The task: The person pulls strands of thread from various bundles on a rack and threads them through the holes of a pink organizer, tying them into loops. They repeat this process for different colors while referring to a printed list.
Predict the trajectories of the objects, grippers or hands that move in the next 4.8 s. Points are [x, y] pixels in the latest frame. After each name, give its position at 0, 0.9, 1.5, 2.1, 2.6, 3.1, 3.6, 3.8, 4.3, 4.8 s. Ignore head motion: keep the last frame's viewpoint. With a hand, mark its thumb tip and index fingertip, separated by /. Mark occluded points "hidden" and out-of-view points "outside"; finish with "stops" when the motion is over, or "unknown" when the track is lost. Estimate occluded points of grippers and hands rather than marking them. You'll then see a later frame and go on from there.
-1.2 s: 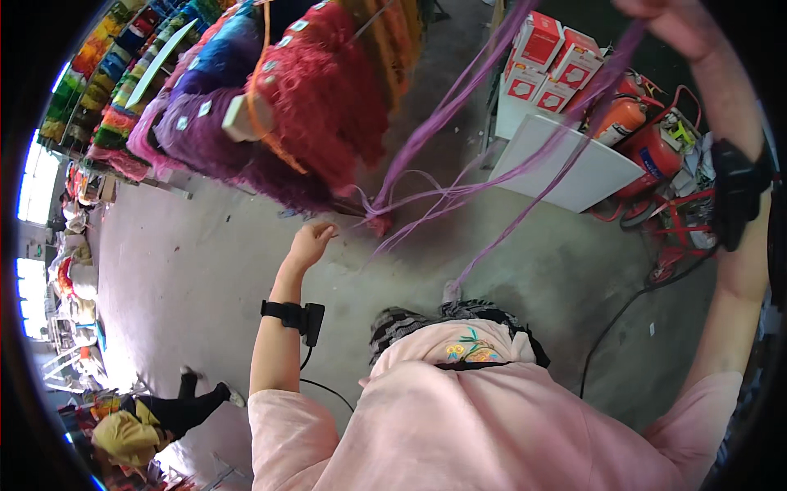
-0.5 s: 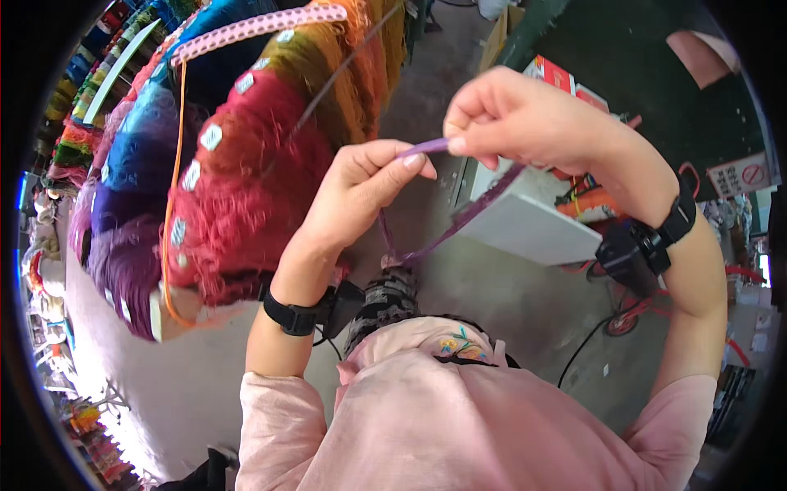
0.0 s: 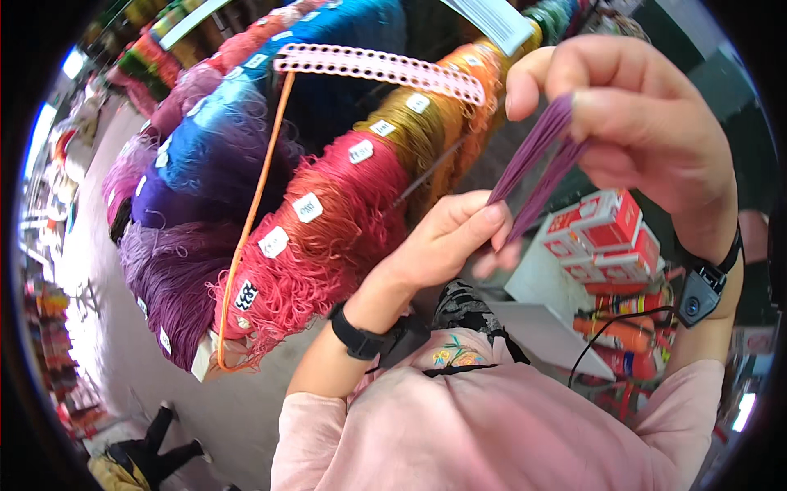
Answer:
bunch of purple thread strands: [536, 147] outside [379, 23] [389, 21] [391, 25] [376, 34] [358, 91] [343, 192] [330, 191] [353, 209]
pink perforated thread organizer: [381, 68] [381, 68] [371, 87] [378, 86] [387, 93] [386, 106] [367, 173] [358, 190] [398, 156] [415, 146]
left hand: [498, 205]/[493, 248] [367, 96]/[366, 89] [301, 83]/[305, 79] [305, 79]/[309, 76] [309, 80]/[315, 79] [290, 113]/[294, 113] [311, 241]/[288, 209] [339, 242]/[311, 210] [355, 193]/[358, 187] [366, 204]/[368, 192]

